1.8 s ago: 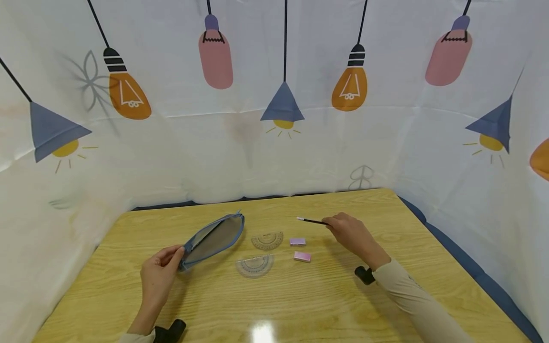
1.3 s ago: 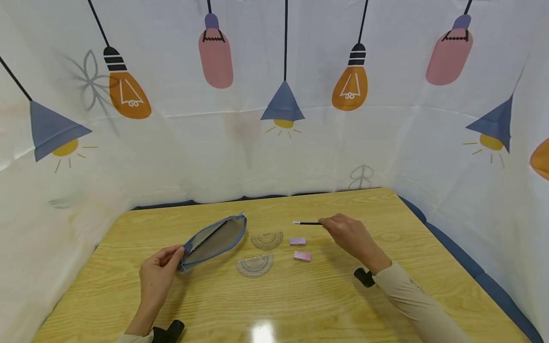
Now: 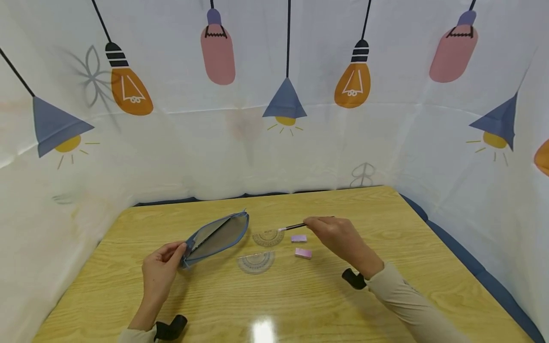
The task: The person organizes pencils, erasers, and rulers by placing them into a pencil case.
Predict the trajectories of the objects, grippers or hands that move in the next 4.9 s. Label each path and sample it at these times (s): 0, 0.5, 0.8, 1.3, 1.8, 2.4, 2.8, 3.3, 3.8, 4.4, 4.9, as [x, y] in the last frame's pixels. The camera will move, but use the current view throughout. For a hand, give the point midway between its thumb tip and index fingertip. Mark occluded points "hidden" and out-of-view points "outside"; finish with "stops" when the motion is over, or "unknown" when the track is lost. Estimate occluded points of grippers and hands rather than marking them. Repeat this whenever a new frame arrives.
black pencil with white tip: [305, 224] [292, 228] [285, 230] [272, 242] [258, 251] [246, 252] [239, 249] [234, 246] [232, 244] [225, 242] [224, 240]
right hand: [306, 227] [292, 233] [285, 235] [272, 245] [258, 254] [245, 254] [238, 253] [234, 249] [230, 246] [223, 246] [223, 244]

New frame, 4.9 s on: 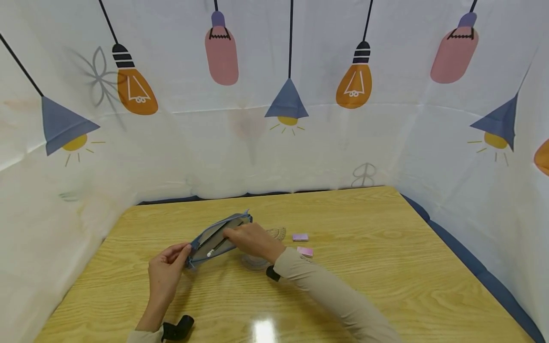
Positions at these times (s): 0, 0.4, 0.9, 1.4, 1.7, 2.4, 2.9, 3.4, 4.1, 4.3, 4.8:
black pencil with white tip: [226, 238] [223, 239] [219, 241] [216, 241] [214, 239] [213, 239] [214, 237] [214, 235] stops
right hand: [226, 242] [223, 241] [218, 240] [216, 241] [214, 243] [216, 241] [217, 236] [218, 234] [221, 233] [220, 234] [225, 233]

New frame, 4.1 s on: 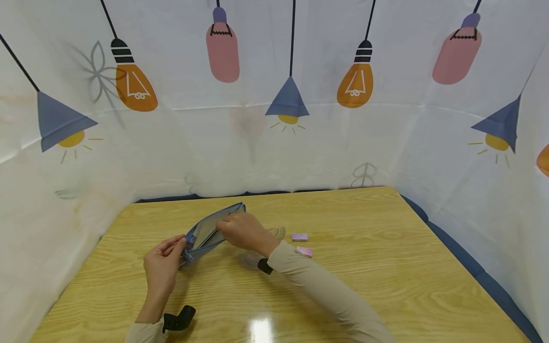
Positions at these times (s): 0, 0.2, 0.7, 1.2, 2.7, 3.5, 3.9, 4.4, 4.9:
right hand: [220, 232] [220, 233] [224, 232] [229, 232] [261, 228] [284, 225] [296, 227] [302, 230] [307, 239]

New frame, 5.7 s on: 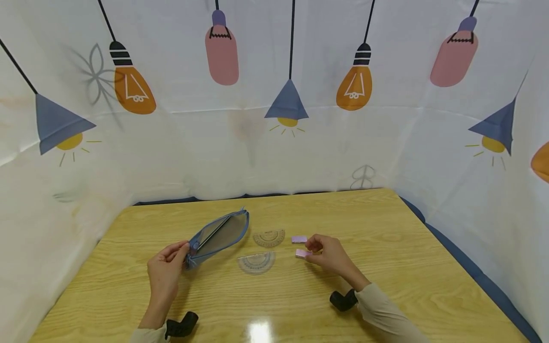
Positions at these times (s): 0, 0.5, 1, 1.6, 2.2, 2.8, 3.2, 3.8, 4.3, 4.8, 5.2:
pink eraser: [303, 253] [303, 254] [303, 254] [305, 253] [302, 251] [297, 245] [293, 245] [285, 247] [277, 245] [267, 245] [257, 244]
right hand: [307, 256] [309, 259] [310, 261] [310, 258] [306, 256] [302, 251] [299, 251] [291, 253] [283, 251] [273, 250] [263, 249]

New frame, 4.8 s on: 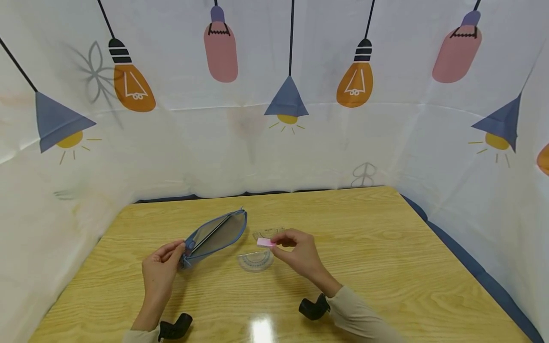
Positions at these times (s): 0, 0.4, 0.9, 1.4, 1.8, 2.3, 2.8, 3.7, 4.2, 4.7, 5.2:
pink eraser: [266, 243] [256, 242] [248, 238] [240, 237] [237, 236] [233, 234] [230, 235] [227, 238] [224, 240] stops
right hand: [272, 248] [262, 247] [252, 242] [243, 240] [241, 240] [236, 238] [233, 238] [228, 240] stops

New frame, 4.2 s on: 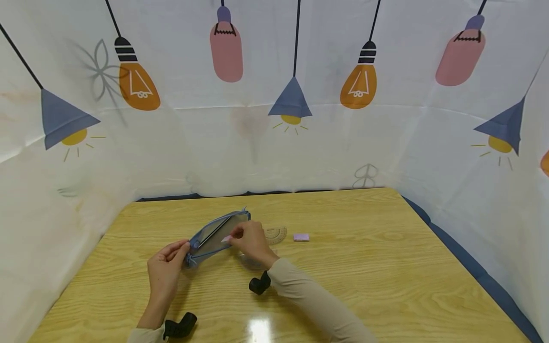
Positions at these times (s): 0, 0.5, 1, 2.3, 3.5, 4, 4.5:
right hand: [227, 241] [227, 241] [229, 241] [229, 236] [239, 233] [244, 233] [252, 231]

